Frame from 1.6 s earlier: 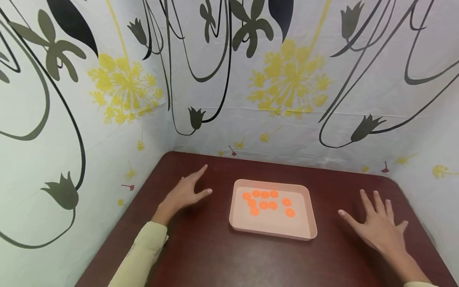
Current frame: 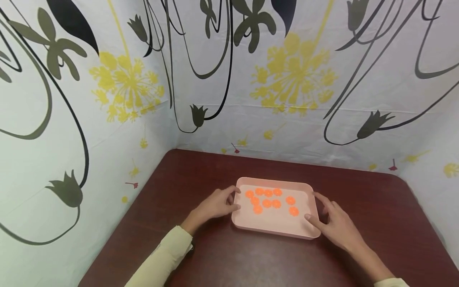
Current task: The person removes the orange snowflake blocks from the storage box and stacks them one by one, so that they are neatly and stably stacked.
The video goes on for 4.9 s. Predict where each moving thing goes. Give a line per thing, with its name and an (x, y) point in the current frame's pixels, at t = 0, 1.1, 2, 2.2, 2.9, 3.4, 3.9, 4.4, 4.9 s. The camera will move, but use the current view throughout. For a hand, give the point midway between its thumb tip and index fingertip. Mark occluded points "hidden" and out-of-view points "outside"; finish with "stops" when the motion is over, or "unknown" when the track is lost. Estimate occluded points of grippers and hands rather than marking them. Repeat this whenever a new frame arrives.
orange snowflake block: (294, 211) (294, 211) (294, 211) (293, 211) (298, 212) (306, 207) (330, 197) stops
right hand: (314, 204) (300, 212) (299, 211) (298, 211) (303, 216) (310, 208) (334, 201) stops

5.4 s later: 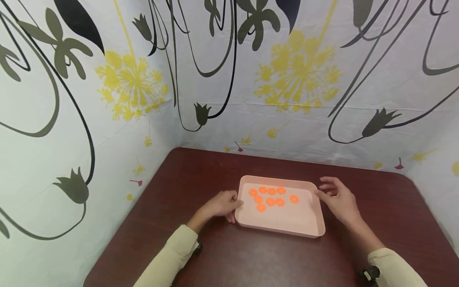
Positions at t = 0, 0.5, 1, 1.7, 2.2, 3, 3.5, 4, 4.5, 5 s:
orange snowflake block: (294, 199) (294, 199) (294, 199) (293, 200) (293, 199) (329, 191) (336, 195) stops
right hand: (322, 186) (300, 191) (299, 199) (296, 199) (297, 199) (334, 193) (341, 197) (339, 200) (340, 199) (331, 186)

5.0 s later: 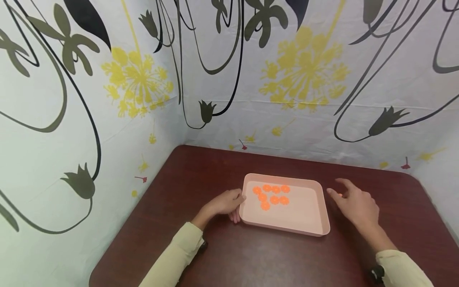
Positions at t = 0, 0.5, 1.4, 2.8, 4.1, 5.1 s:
orange snowflake block: (284, 201) (284, 201) (284, 200) (295, 195) (342, 194) (342, 196)
right hand: (336, 185) (300, 194) (288, 201) (298, 197) (346, 197) (332, 185)

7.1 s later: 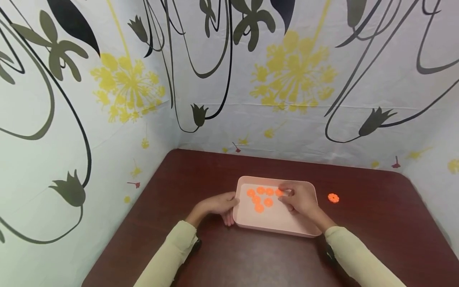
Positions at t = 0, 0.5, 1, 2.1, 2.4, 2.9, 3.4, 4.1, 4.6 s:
orange snowflake block: (279, 192) (279, 192) (279, 192) (301, 186) (322, 186) (333, 194) (333, 197) stops
right hand: (283, 193) (283, 194) (283, 194) (305, 187) (326, 187) (337, 196) (339, 199) (326, 187) (290, 194)

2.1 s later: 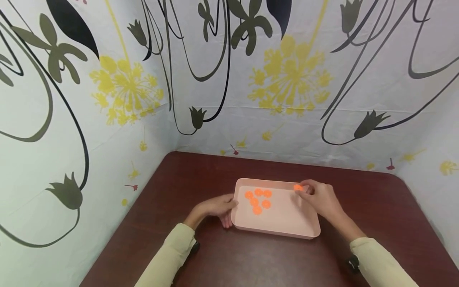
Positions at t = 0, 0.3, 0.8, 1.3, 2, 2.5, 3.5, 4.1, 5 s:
orange snowflake block: (298, 187) (318, 187) (330, 195) (330, 198) stops
orange snowflake block: (266, 204) (266, 204) (266, 204) (266, 204) (266, 204) (266, 204) (267, 204) (267, 205) (295, 188)
right hand: (302, 188) (323, 188) (334, 197) (335, 200) (323, 188) (287, 195) (270, 206) (270, 206) (298, 189)

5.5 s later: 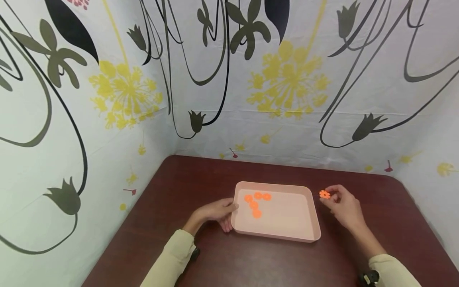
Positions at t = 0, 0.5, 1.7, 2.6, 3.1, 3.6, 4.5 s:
right hand: (328, 195) (337, 200) (324, 193) (276, 194) (272, 196) stops

